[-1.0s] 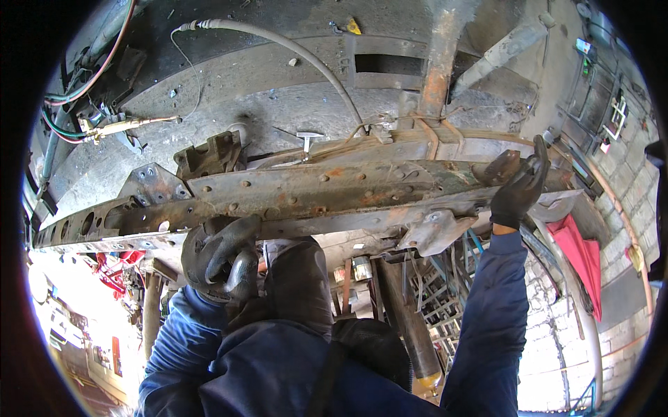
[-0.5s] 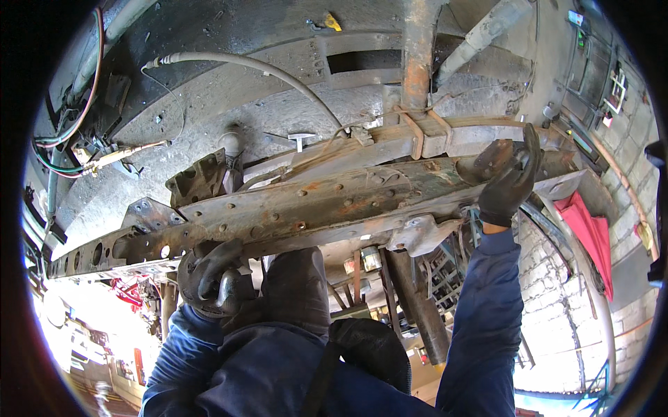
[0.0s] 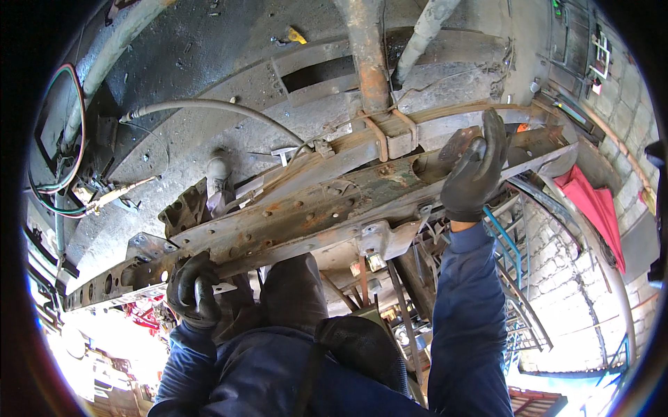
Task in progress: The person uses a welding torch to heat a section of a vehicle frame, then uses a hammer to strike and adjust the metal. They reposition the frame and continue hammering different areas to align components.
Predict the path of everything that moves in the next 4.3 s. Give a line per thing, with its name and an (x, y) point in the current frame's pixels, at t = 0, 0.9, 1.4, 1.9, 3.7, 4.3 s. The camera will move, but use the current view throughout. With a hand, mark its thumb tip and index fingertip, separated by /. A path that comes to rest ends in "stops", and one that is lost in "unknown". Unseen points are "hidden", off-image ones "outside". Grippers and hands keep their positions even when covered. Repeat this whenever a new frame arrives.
rusty steel vehicle frame rail: (308, 221) (317, 218) (282, 233) (263, 238) stops
left hand: (202, 278)/(204, 262) (199, 273)/(199, 251) (206, 272)/(204, 249) (211, 271)/(206, 246) (207, 261)/(199, 239) (207, 261)/(205, 238)
right hand: (479, 143)/(486, 112) (478, 142)/(487, 112) (482, 135)/(489, 108) (483, 131)/(490, 106) (474, 122)/(481, 99) (472, 123)/(479, 100)

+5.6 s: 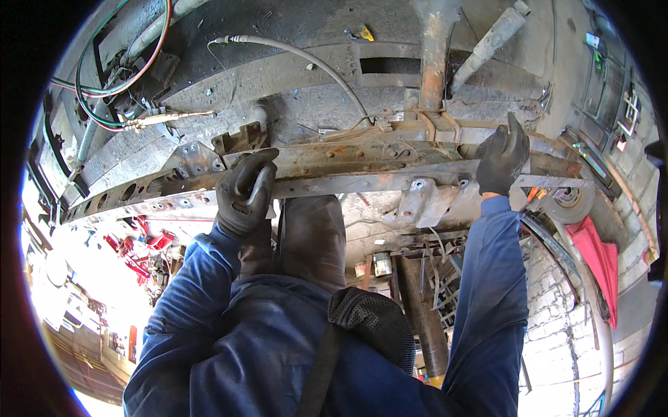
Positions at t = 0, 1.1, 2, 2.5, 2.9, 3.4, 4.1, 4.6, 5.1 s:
rusty steel vehicle frame rail: (326, 169) (328, 160) (311, 158) (293, 170) (283, 178) (280, 178) (255, 166) outside outside
brass gas torch with red and green hoses: (159, 119) (159, 119) (159, 119) (159, 119) (171, 115) (159, 117) (41, 209) hidden hidden
left hand: (264, 171)/(272, 152) (285, 165)/(285, 147) (156, 101)/(162, 92) (161, 127)/(161, 105) (163, 120)/(164, 102) (155, 121)/(159, 106) (74, 164)/(73, 161) unknown
right hand: (501, 128)/(510, 115) (504, 124)/(514, 111) (301, 129)/(319, 108) (299, 136)/(317, 117) (296, 141)/(310, 119) (295, 142)/(310, 120) (248, 138)/(275, 107) (140, 403)/outside unknown

